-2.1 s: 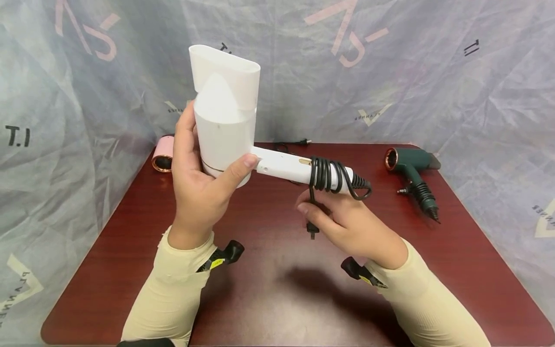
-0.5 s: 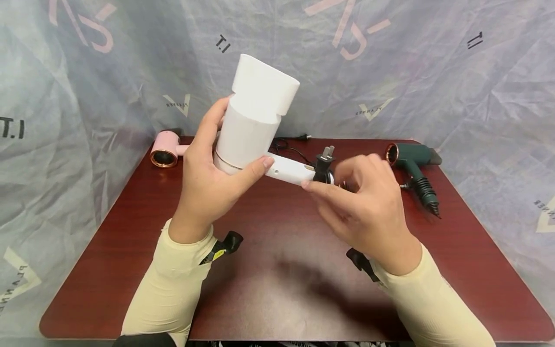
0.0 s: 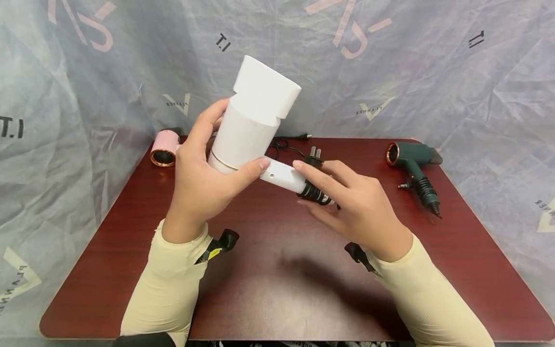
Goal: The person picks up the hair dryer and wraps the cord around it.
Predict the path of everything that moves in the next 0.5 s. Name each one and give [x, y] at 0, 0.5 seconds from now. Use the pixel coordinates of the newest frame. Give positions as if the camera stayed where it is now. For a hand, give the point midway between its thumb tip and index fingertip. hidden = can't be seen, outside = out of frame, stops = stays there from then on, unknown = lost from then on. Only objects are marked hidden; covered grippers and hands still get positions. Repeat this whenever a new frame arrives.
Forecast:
left hand: [250, 130] [267, 141]

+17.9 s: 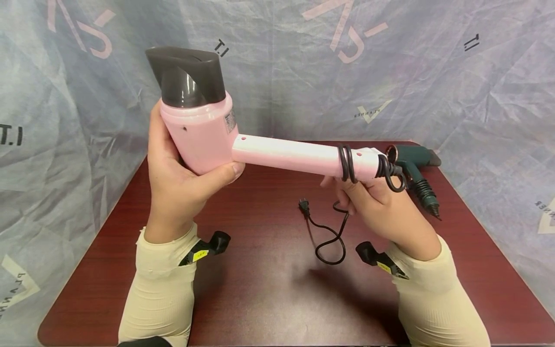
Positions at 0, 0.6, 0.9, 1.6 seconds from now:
pink hair dryer with black nozzle: [213, 136] [207, 131] [204, 128] [215, 133]
left hand: [216, 126] [209, 122] [203, 117] [209, 119]
right hand: [332, 181] [325, 185] [317, 190] [334, 183]

